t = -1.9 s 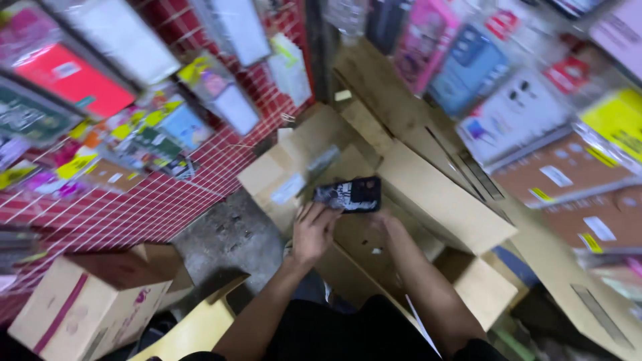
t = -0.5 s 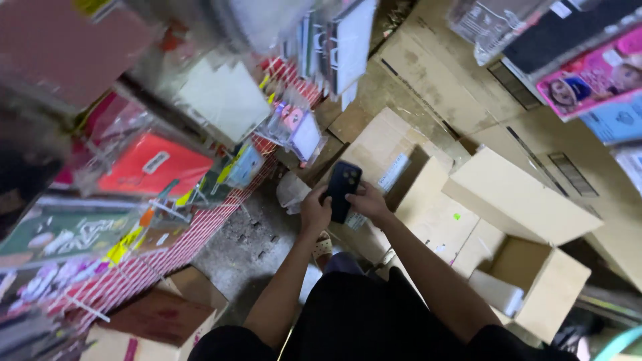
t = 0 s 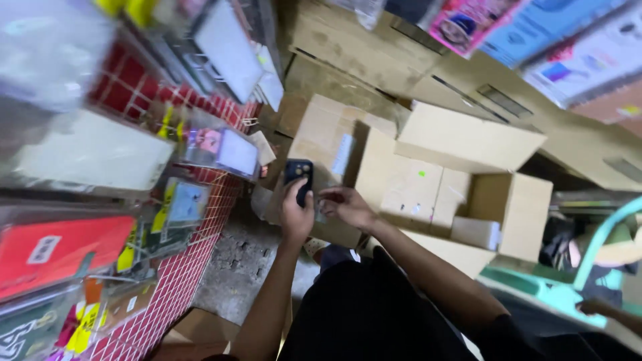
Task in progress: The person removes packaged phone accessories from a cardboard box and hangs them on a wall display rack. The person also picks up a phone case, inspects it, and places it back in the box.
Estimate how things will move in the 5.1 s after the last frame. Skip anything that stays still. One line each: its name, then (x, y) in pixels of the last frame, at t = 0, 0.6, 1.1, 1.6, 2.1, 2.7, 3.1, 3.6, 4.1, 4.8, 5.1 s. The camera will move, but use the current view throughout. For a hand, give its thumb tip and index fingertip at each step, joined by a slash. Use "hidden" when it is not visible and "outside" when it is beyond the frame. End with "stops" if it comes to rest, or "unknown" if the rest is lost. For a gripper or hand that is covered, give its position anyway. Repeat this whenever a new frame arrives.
white and green screen protector pack: (475, 233) (475, 233) (466, 244) (464, 239) (461, 238) (465, 228) (464, 212) (442, 185) (442, 178) (392, 146) (390, 144)
left hand: (310, 191)/(304, 179) (430, 228)/(430, 219) (515, 275)/(511, 267) (516, 281)/(510, 266) (504, 272)/(502, 268) (502, 250)/(500, 242) (501, 223)/(503, 215) (502, 217)/(495, 212) (493, 222)/(488, 213) (462, 221)/(455, 193) (434, 217)/(432, 189)
right hand: (324, 203)/(319, 194) (459, 226)/(455, 217) (523, 257)/(511, 244) (529, 271)/(515, 255) (522, 268)/(521, 264) (533, 249)/(523, 246) (534, 234)/(526, 220) (523, 210)/(514, 199) (520, 204)/(507, 195) (440, 155)/(408, 165) (425, 155)/(393, 169)

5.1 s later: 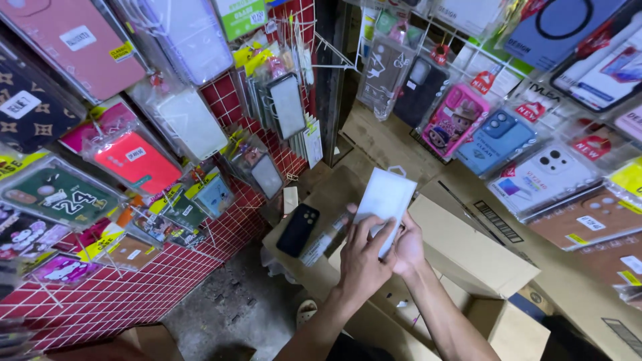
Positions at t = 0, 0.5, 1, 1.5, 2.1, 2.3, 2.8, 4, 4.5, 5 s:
white and green screen protector pack: (384, 209) (362, 186) (303, 112) outside outside outside outside hidden hidden hidden
left hand: (391, 249)/(393, 221) (366, 228)/(365, 197) (284, 153)/(281, 121) (245, 30)/outside (238, 2)/outside (240, 7)/outside (279, 49)/outside (433, 294)/(430, 271) outside/(434, 355) (438, 360)/(440, 344)
right hand: (401, 206)/(373, 208) (382, 184)/(350, 180) (329, 137)/(325, 107) (278, 65)/outside (272, 33)/outside (280, 32)/outside (282, 57)/outside (453, 307)/(445, 290) (461, 347)/(447, 328) (445, 337)/(441, 336)

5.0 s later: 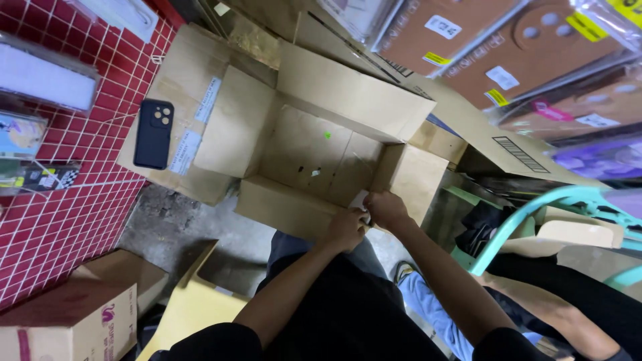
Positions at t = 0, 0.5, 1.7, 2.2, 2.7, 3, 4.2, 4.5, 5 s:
white and green screen protector pack: (361, 206) (356, 204) (331, 169) (337, 177) (337, 189) (328, 200) (250, 198) (247, 195) (236, 198)
left hand: (363, 229)/(366, 215) (351, 217)/(346, 196) (316, 167)/(316, 164) (331, 187)/(327, 184) (330, 199)/(327, 194) (319, 209)/(316, 202) (239, 227)/(243, 215) (236, 225)/(241, 213) (233, 226)/(225, 195)
right hand: (368, 208)/(366, 207) (361, 193)/(364, 195) (346, 175)/(345, 172) (351, 183)/(350, 182) (352, 194)/(351, 197) (335, 213)/(341, 210) (264, 214)/(262, 207) (263, 211)/(260, 204) (257, 211)/(254, 202)

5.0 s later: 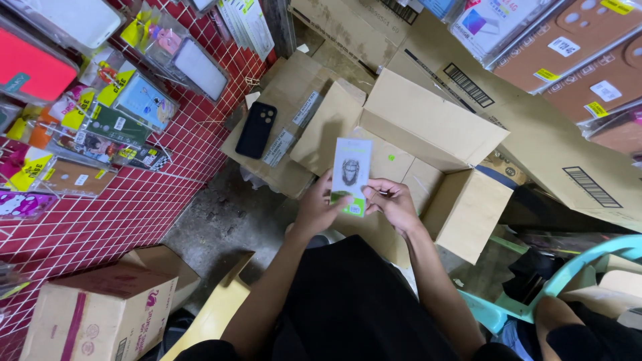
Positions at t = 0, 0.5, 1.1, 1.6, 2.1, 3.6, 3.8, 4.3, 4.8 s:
white and green screen protector pack: (351, 176) (349, 174) (350, 176) (348, 176) (347, 177) (345, 181) (344, 179) (346, 177) (338, 174)
left hand: (351, 199)/(344, 173) (357, 206)/(347, 169) (353, 209)/(347, 170) (351, 202)/(348, 172) (349, 202)/(349, 174) (343, 198)/(343, 175) (341, 195)/(344, 176) (343, 196)/(344, 174) (342, 194)/(328, 171)
right hand: (366, 191)/(361, 184) (355, 191)/(352, 176) (350, 190)/(349, 164) (351, 190)/(348, 162) (352, 190)/(348, 163) (352, 186)/(345, 163) (353, 185)/(344, 164) (352, 185)/(345, 164) (355, 180)/(348, 170)

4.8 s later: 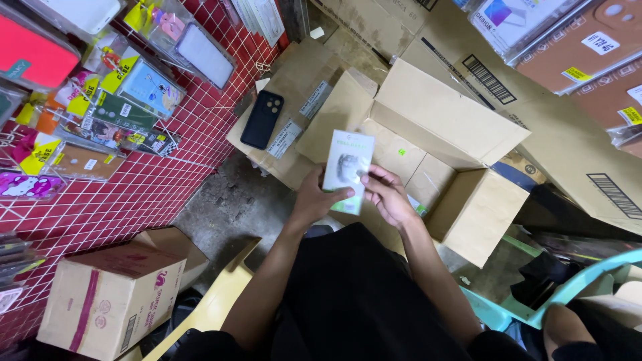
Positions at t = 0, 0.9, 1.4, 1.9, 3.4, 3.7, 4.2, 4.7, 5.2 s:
white and green screen protector pack: (348, 171) (343, 191) (348, 193) (348, 197) (338, 193) (354, 174) (345, 165) (344, 164) (339, 171)
left hand: (351, 192)/(338, 167) (341, 179)/(344, 175) (346, 185)/(350, 178) (348, 184)/(350, 174) (327, 159)/(329, 158) (354, 201)/(353, 193) (347, 189)/(348, 182) (345, 186)/(346, 180) (336, 177)/(340, 173)
right hand: (365, 178)/(359, 168) (361, 177)/(358, 178) (368, 171)/(367, 173) (367, 174)/(367, 176) (356, 192)/(351, 193) (370, 177)/(367, 180) (363, 192)/(359, 191) (362, 189)/(358, 188) (355, 204)/(356, 200)

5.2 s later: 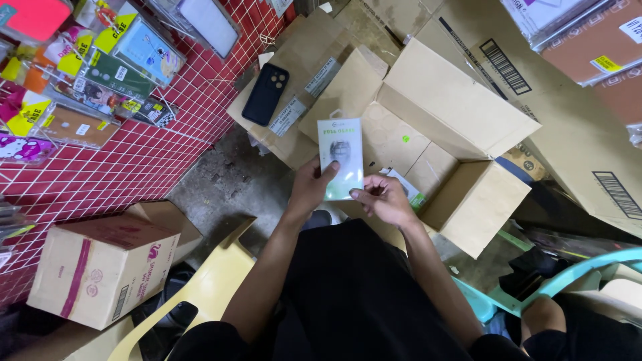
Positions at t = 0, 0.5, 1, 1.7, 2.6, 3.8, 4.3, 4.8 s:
white and green screen protector pack: (341, 158) (347, 163) (345, 164) (315, 148) (199, 7) outside outside outside
left hand: (337, 165)/(341, 161) (340, 170)/(340, 168) (337, 171)/(340, 168) (308, 156)/(313, 152) (196, 50)/outside outside outside outside
right hand: (353, 194)/(354, 190) (357, 179)/(356, 184) (359, 168)/(357, 171) (331, 138)/(334, 146) (233, 49)/(228, 20) outside outside outside

